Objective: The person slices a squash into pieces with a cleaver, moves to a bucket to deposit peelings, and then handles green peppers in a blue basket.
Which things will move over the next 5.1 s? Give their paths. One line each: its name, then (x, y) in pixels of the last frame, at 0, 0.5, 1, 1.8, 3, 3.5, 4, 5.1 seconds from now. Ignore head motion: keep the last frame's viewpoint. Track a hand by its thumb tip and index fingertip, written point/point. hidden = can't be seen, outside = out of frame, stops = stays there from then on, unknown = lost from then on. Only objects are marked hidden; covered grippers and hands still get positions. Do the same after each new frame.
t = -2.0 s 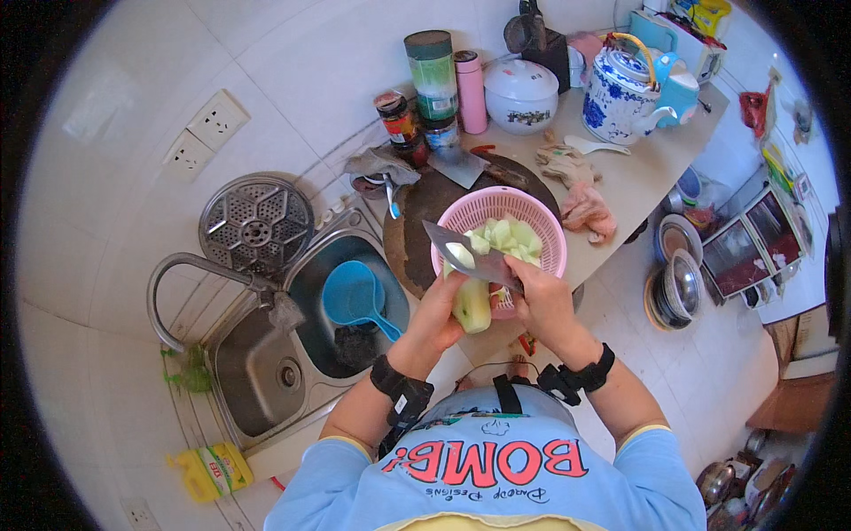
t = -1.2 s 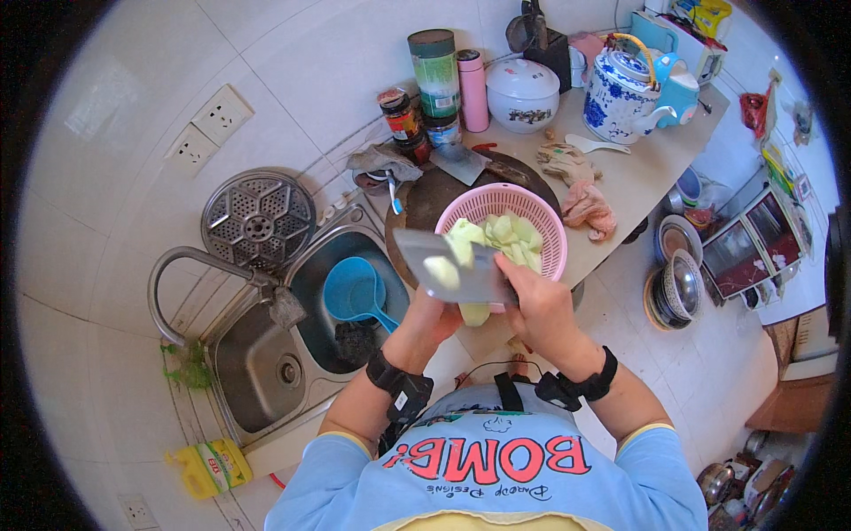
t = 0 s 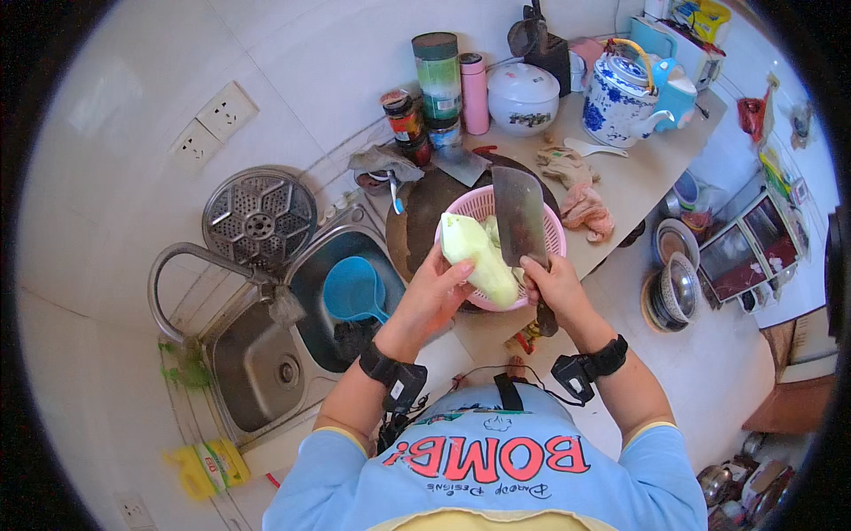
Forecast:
steel cleaver: (520, 223) (514, 224) (517, 186) (447, 282) (460, 263) (461, 261) (491, 232) (484, 256)
peeled pale green squash: (477, 258) (476, 249) (473, 270) (469, 251) (456, 298) (455, 300) (463, 273) (467, 280)
left hand: (467, 258)/(472, 233) (487, 281)/(453, 210) (462, 276)/(481, 268) (460, 293)/(466, 275) (450, 270)/(468, 266) (444, 267)/(464, 262) (443, 263)/(467, 255) (462, 273)/(482, 271)
right hand: (522, 261)/(521, 273) (517, 243)/(505, 252) (518, 240)/(521, 217) (508, 308)/(492, 269) (506, 301)/(500, 261) (504, 305)/(497, 263) (526, 279)/(523, 248) (525, 302)/(522, 264)

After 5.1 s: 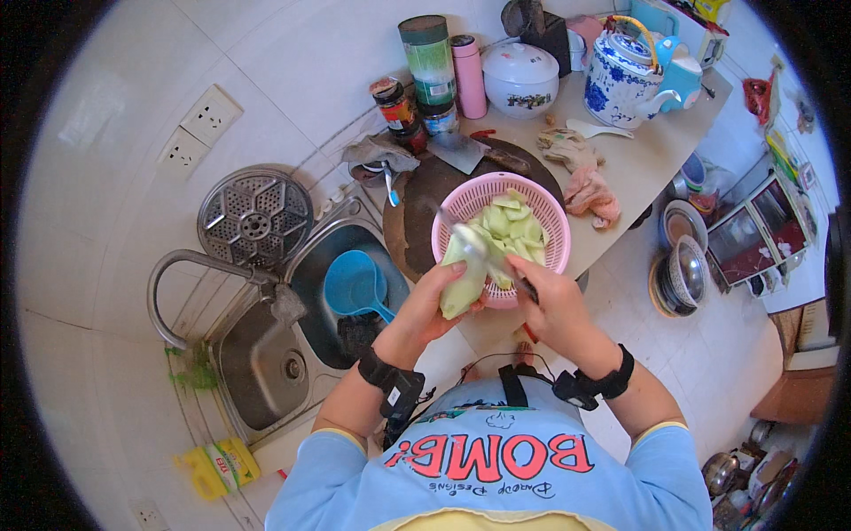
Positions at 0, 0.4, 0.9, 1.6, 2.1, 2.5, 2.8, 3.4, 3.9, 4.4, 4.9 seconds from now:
steel cleaver: (480, 250) (509, 241) (476, 256) (457, 285) (458, 286) (469, 258) (453, 284) (487, 233) (513, 226) (468, 255) (458, 260)
peeled pale green squash: (463, 276) (468, 276) (470, 289) (475, 245) (480, 249) (479, 237) (477, 241) (467, 260) (467, 257) (472, 278) (474, 234)
left hand: (458, 269)/(479, 266) (467, 270)/(483, 264) (467, 270)/(481, 258) (471, 285)/(481, 250) (477, 284)/(476, 255) (483, 279)/(471, 248) (470, 246)/(483, 234) (482, 265)/(481, 242) (477, 260)/(477, 238) (468, 255)/(474, 241) (454, 250)/(472, 240)
right hand: (525, 296)/(520, 256) (533, 285)/(529, 257) (528, 291)/(514, 260) (525, 299)/(508, 266) (523, 308)/(505, 272) (536, 287)/(527, 255) (522, 304)/(505, 267) (539, 274)/(531, 242) (541, 272)/(535, 243) (521, 284)/(512, 250) (513, 294)/(506, 253)

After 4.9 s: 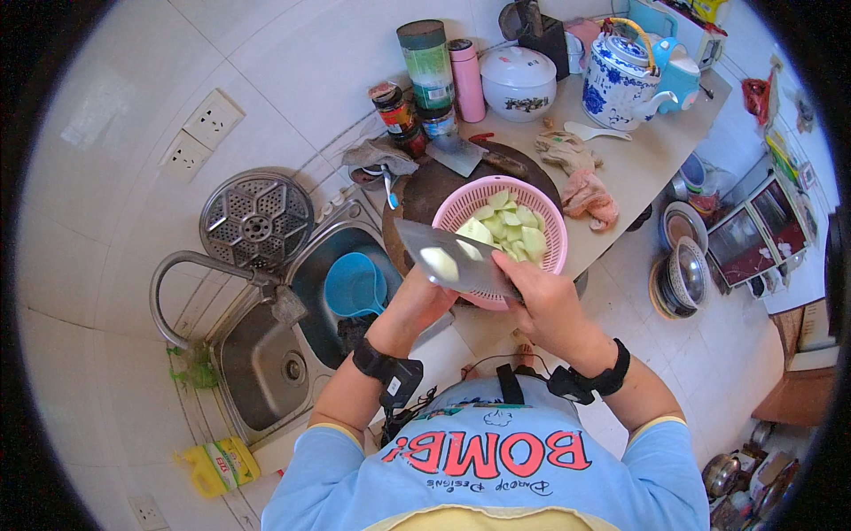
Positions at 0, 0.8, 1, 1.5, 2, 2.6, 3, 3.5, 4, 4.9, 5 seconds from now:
steel cleaver: (457, 260) (448, 282) (487, 240) (464, 268) (482, 242) (471, 253) (480, 243) (458, 267) (456, 272) (466, 255) (494, 229)
peeled pale green squash: (473, 235) (467, 239) (468, 264) (468, 229) (466, 262) (471, 283) (464, 263) (466, 237) (466, 233) (468, 288) (469, 269)
left hand: (454, 251)/(472, 241) (449, 256)/(471, 250) (460, 258)/(479, 244) (447, 253)/(466, 239) (448, 258)/(469, 242) (447, 269)/(469, 249) (442, 247)/(469, 237) (449, 261)/(472, 250) (439, 254)/(470, 246) (459, 266)/(477, 246) (465, 271)/(480, 247)
right hand: (512, 295)/(504, 254) (514, 308)/(497, 265) (530, 283)/(524, 251) (522, 303)/(512, 258) (526, 287)/(519, 252) (521, 288)/(514, 255) (525, 286)/(518, 250) (517, 296)/(503, 257) (518, 306)/(506, 262) (524, 283)/(515, 249) (535, 271)/(528, 241)

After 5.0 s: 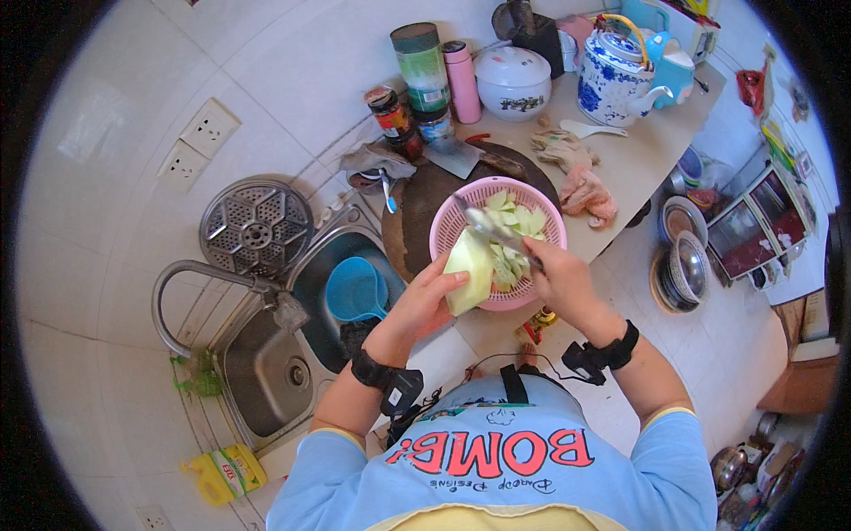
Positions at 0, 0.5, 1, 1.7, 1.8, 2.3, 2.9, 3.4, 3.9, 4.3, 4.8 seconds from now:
steel cleaver: (492, 230) (453, 271) (461, 263) (495, 216) (486, 221) (463, 264) (454, 280) (492, 228) (457, 264) (458, 262) (463, 254)
peeled pale green squash: (468, 271) (468, 236) (466, 237) (465, 256) (463, 251) (459, 236) (460, 237) (467, 256) (468, 230) (468, 232) (468, 271)
left hand: (463, 273)/(478, 248) (448, 263)/(468, 249) (448, 255)/(467, 242) (452, 259)/(471, 239) (452, 254)/(467, 234) (440, 257)/(462, 244) (437, 253)/(463, 241) (453, 255)/(468, 234) (440, 249)/(463, 238) (449, 258)/(465, 246) (454, 260)/(472, 244)
right hand: (533, 271)/(526, 241) (515, 297)/(504, 257) (518, 293)/(508, 255) (530, 266)/(523, 240) (527, 269)/(519, 240) (519, 294)/(508, 256) (518, 309)/(502, 265) (529, 268)/(522, 249) (517, 295)/(508, 252) (513, 294)/(502, 251) (522, 282)/(510, 248)

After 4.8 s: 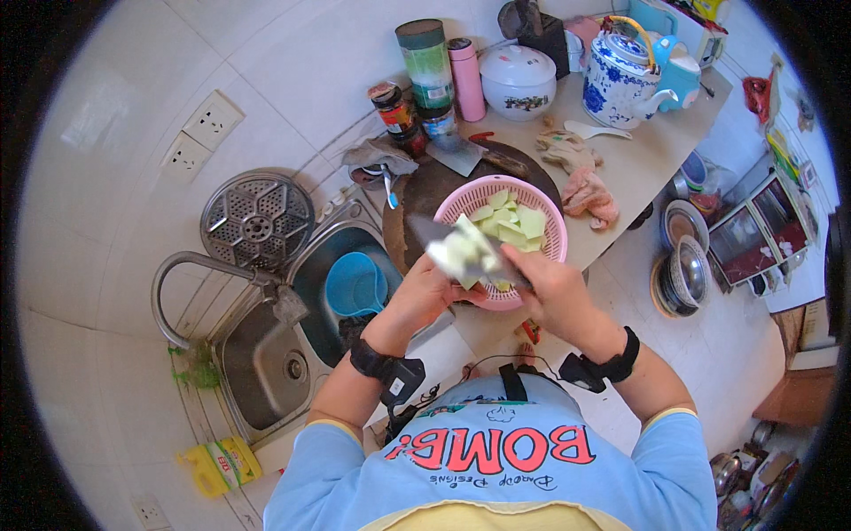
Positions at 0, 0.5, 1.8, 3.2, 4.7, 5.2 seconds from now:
steel cleaver: (464, 252) (457, 275) (459, 269) (467, 250) (493, 216) (449, 281)
peeled pale green squash: (469, 269) (471, 237) (454, 231) (471, 276) (460, 245) (464, 228)
left hand: (455, 258)/(474, 242) (457, 270)/(474, 249) (447, 248)/(467, 239) (455, 255)/(473, 243) (454, 249)/(472, 227) (438, 240)/(474, 231)

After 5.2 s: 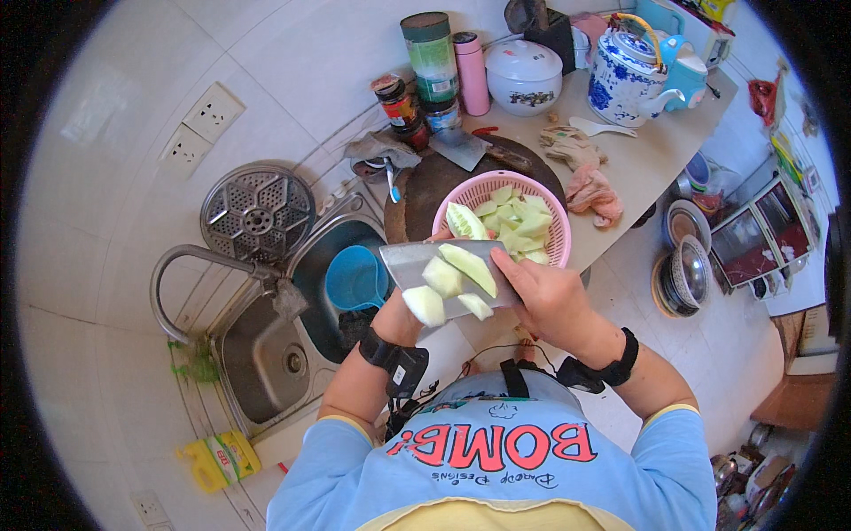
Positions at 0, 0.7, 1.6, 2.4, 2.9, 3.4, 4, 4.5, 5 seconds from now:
steel cleaver: (449, 277) (471, 238) (451, 270) (443, 285) (487, 226) (449, 279) (451, 269) (499, 213) (445, 289)
peeled pale green squash: (465, 224) (473, 269) (461, 228) (457, 228) (465, 247) (460, 227) (460, 229) (464, 248) (469, 233)
left hand: (438, 236)/(476, 228) (450, 243)/(471, 230) (441, 252)/(464, 236) (451, 241)/(458, 225) (455, 246)/(469, 231) (437, 238)/(460, 225) (434, 243)/(455, 231) (456, 251)/(477, 234) (441, 252)/(468, 236)
right hand: (514, 292)/(501, 252) (516, 269)/(511, 235) (513, 288)/(499, 249) (515, 299)/(493, 257) (523, 263)/(515, 233) (517, 296)/(502, 254) (517, 288)/(500, 250) (530, 252)/(525, 238) (519, 296)/(498, 263)

